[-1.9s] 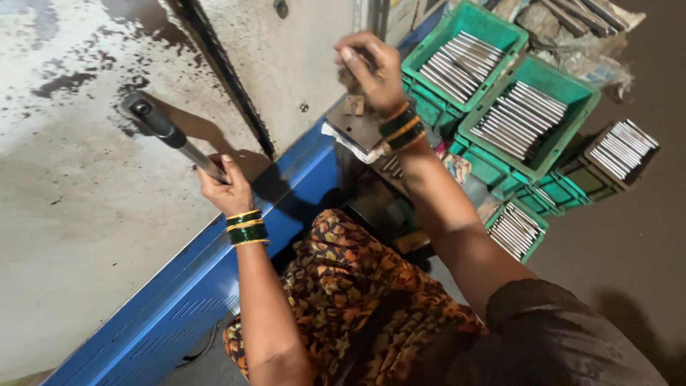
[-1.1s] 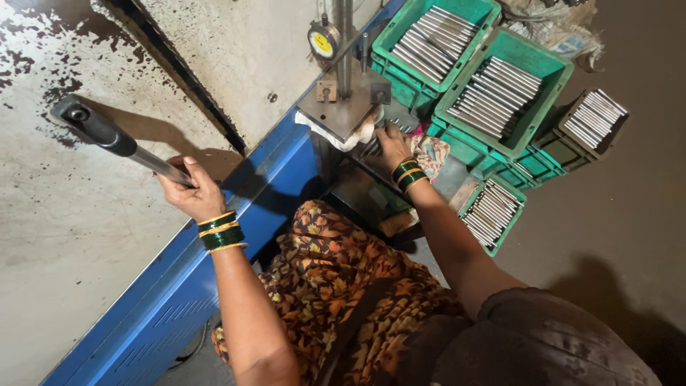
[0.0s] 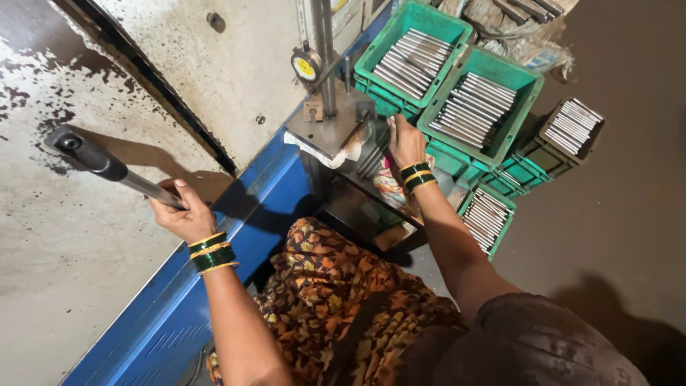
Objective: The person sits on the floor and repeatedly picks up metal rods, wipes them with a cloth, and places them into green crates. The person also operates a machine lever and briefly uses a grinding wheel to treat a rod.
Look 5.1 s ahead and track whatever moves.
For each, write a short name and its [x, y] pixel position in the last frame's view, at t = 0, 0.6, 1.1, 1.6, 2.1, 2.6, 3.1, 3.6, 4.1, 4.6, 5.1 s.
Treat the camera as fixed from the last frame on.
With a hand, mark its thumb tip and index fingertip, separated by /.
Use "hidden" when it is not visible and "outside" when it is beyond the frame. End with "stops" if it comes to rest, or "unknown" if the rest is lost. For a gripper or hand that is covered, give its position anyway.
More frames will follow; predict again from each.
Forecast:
white sliding machine door with handle: [64, 142] [67, 140] [5, 200] outside outside outside outside outside outside stops
steel rod: [390, 123] [336, 191] [303, 222] [252, 227] [170, 229] [27, 155] outside outside outside outside outside
left hand: [178, 180]/[178, 186] [177, 182]/[175, 186] [134, 224]/[136, 228] [45, 311]/[46, 314] outside outside outside outside outside outside outside
right hand: [391, 121]/[394, 120] [332, 196]/[336, 191] [299, 227]/[299, 224] [246, 236]/[243, 226] [165, 237]/[162, 224] outside outside outside outside outside outside

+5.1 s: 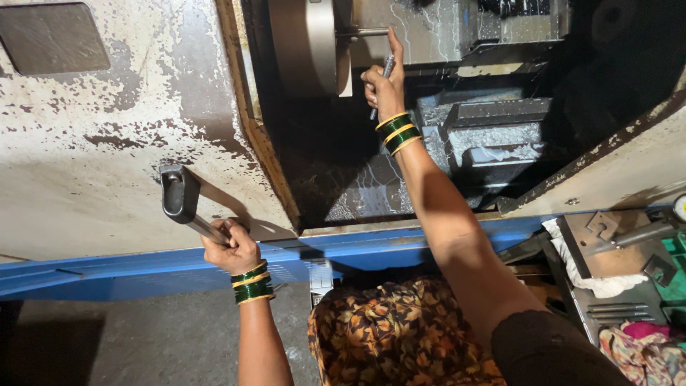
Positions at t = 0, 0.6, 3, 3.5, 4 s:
white sliding machine door with handle: [173, 177] [172, 173] [508, 147] stops
steel rod: [383, 86] [390, 83] hidden hidden outside
left hand: [228, 223]/[228, 225] [227, 221]/[227, 223] [487, 215]/[480, 222] [491, 254]/[470, 222] outside

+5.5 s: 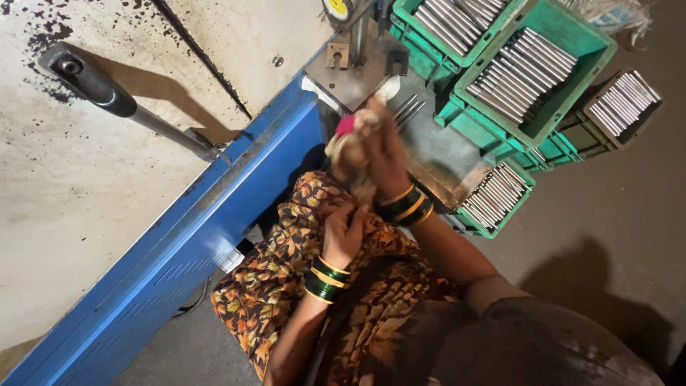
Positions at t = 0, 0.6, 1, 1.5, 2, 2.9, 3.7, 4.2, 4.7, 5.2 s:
steel rod: hidden [368, 145] [350, 154] [306, 199] [309, 206] [327, 189] [383, 95] [361, 67] [354, 68] [353, 65]
floral cloth with pink edge: [352, 152] [349, 171] [331, 183] [329, 207] [327, 201] [455, 151] stops
left hand: [366, 205]/[366, 212] [354, 205]/[352, 186] [326, 199]/[320, 177] [303, 194]/[312, 177] [278, 197]/[294, 177] [335, 184]/[335, 164] [197, 117]/[133, 121] [186, 113]/[193, 119] [190, 111]/[193, 117] [192, 112]/[196, 119]
right hand: [365, 131]/[368, 106] [353, 166]/[346, 154] [347, 172]/[348, 190] [334, 224]/[322, 195] [341, 224]/[334, 192] [385, 175]/[381, 141] [370, 99]/[374, 91] [350, 75]/[355, 68] [342, 80]/[351, 72] [342, 80]/[349, 73]

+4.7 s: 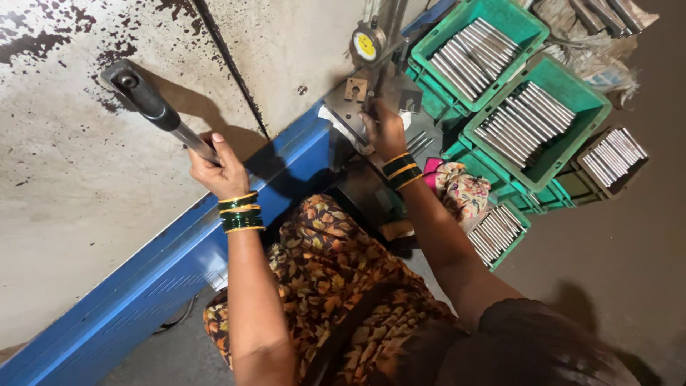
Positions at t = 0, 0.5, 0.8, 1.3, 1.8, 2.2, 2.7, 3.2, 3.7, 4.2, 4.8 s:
steel rod: [372, 105] [372, 102] [370, 96] [370, 87] [368, 84] [367, 85] [385, 115] [433, 113] [399, 147] [340, 192] [322, 222]
black slotted snap gauge: [411, 101] [411, 101] [411, 101] [411, 101] [411, 101] [411, 101] [411, 101] [411, 101] [371, 157] [326, 216] [316, 218]
left hand: [215, 133]/[217, 139] [216, 134]/[218, 140] [217, 133]/[218, 139] [218, 133]/[219, 139] [216, 133]/[217, 138] [216, 133]/[218, 140] [216, 135]/[217, 141] [223, 140]/[213, 138] [298, 199]/[284, 182] [317, 215]/[320, 212] [309, 221]/[311, 214]
right hand: [360, 114]/[369, 108] [360, 115]/[367, 109] [360, 108]/[366, 101] [359, 97]/[366, 88] [356, 92]/[365, 86] [359, 95]/[366, 86] [376, 125]/[383, 114] [420, 101]/[417, 115] [384, 158]/[383, 163] [340, 212]/[338, 195] [338, 226]/[335, 215]

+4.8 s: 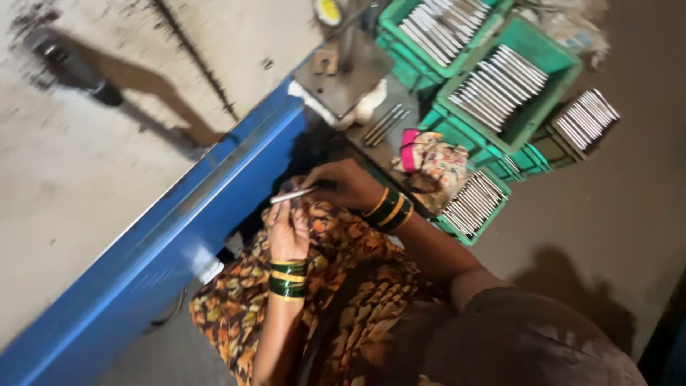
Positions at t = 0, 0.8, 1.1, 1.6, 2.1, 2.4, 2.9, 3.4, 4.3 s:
steel rod: [295, 194] [301, 193] [297, 202] [309, 203] [299, 202] [295, 206] [299, 205] [306, 207] [294, 207]
right hand: [311, 197]/[307, 187] [319, 194]/[313, 189] [314, 200]/[310, 194] [311, 214]/[318, 202] [313, 207]/[309, 197] [313, 208]/[306, 197] [312, 211]/[313, 199] [313, 220]/[320, 203] [309, 207]/[309, 200]

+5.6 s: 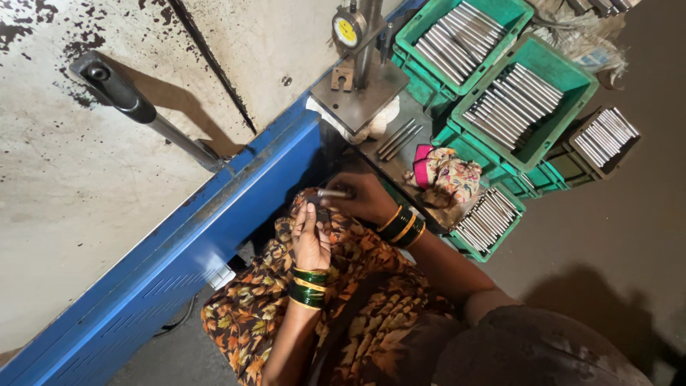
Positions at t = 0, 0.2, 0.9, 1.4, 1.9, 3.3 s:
steel rod: [336, 194] [346, 177] [408, 105] [368, 108] [325, 100] [307, 188]
black slotted snap gauge: [316, 208] [319, 209] [385, 108] [392, 84] stops
brown slotted snap gauge: [342, 79] [342, 79] [342, 79] [342, 79] [341, 79] [297, 208]
left hand: [308, 208]/[309, 200] [310, 208]/[311, 198] [321, 205]/[333, 199] [325, 206]/[334, 201] [312, 210]/[322, 204] [298, 211]/[300, 204]
right hand: [326, 203]/[327, 190] [335, 189]/[338, 185] [393, 107]/[388, 109] [370, 114]/[368, 102] [317, 103]/[330, 99] [327, 198]/[314, 181]

